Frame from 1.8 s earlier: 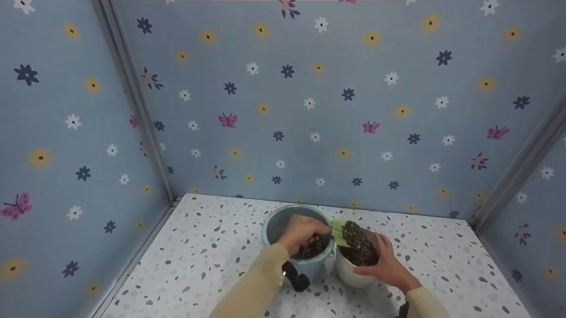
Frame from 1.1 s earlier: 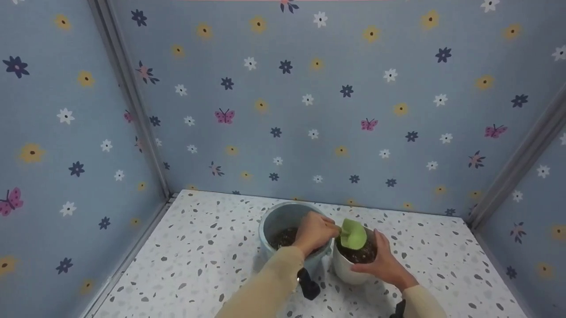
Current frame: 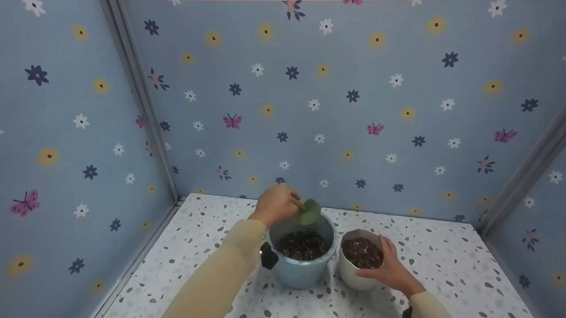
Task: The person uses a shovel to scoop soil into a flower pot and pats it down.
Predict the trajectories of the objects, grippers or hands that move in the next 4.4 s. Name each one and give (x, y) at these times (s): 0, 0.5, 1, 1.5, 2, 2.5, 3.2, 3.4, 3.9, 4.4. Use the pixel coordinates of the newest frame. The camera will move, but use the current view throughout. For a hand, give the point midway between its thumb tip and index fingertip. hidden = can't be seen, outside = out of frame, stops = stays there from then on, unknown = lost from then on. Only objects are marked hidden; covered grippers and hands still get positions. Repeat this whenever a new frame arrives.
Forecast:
small green shovel with wooden handle: (307, 211) (317, 234) (297, 228) (288, 239) (287, 241) (287, 240) (294, 241) (297, 242) (300, 243) (304, 243)
left hand: (294, 201) (303, 226) (285, 219) (275, 226) (271, 223) (269, 224) unknown

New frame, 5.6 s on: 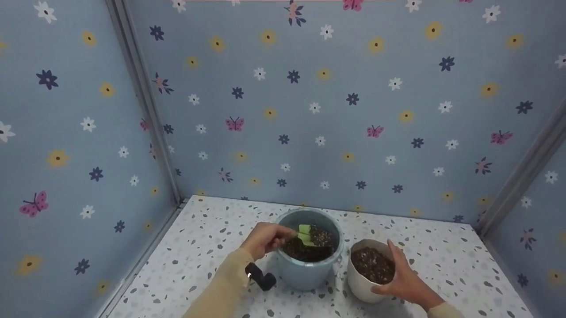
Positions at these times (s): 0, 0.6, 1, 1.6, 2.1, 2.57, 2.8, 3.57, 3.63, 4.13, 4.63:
small green shovel with wooden handle: (304, 235) (327, 233) (344, 240) (351, 246) (359, 245) (365, 258) (360, 253) (360, 243) (355, 238) (314, 224) (321, 249)
left hand: (287, 228) (307, 226) (326, 232) (334, 240) (340, 237) (346, 245) (341, 242) (339, 234) (334, 228) (299, 214) (313, 228)

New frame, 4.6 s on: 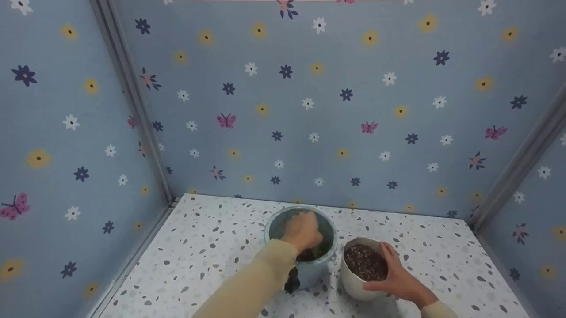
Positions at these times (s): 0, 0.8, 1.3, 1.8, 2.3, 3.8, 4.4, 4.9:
small green shovel with wooden handle: (315, 248) (283, 242) (286, 242) (292, 242) (301, 244) (309, 229) (345, 238) (350, 242)
left hand: (306, 226) (273, 220) (270, 224) (277, 227) (282, 233) (284, 219) (324, 227) (332, 231)

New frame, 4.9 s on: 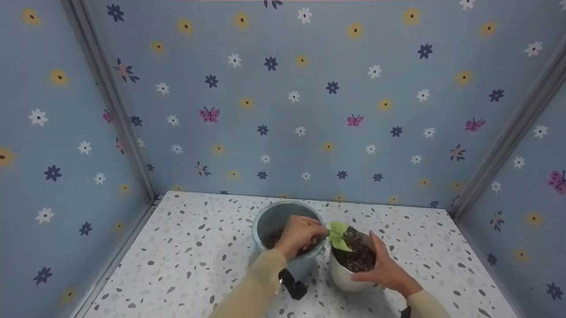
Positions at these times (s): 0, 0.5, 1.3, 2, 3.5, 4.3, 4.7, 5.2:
small green shovel with wooden handle: (338, 235) (341, 236) (343, 240) (338, 229) (273, 239) (273, 240) (277, 238) (280, 243)
left hand: (319, 225) (324, 226) (326, 227) (323, 218) (267, 216) (267, 219) (268, 220) (269, 223)

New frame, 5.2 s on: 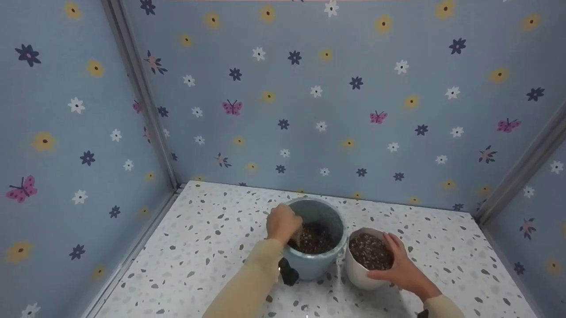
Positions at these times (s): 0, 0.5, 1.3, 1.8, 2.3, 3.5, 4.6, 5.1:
small green shovel with wooden handle: (297, 236) (313, 239) (319, 236) (318, 234) (314, 232) (343, 235) (356, 241) (362, 243)
left hand: (287, 216) (298, 221) (304, 220) (298, 220) (292, 220) (318, 223) (335, 229) (342, 232)
right hand: (370, 245) (371, 245) (370, 245) (370, 246) (375, 254) stops

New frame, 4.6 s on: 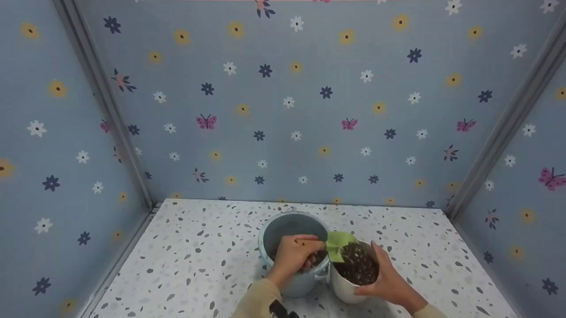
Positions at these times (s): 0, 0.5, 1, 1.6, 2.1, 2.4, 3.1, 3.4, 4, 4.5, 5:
small green shovel with wooden handle: (335, 246) (341, 247) (345, 253) (305, 227) (306, 246) (300, 254) (295, 255) (293, 255) (302, 250) (302, 249) (298, 244)
left hand: (315, 236) (322, 238) (330, 245) (286, 220) (290, 237) (283, 240) (280, 238) (280, 237) (284, 235) (285, 233) (274, 231)

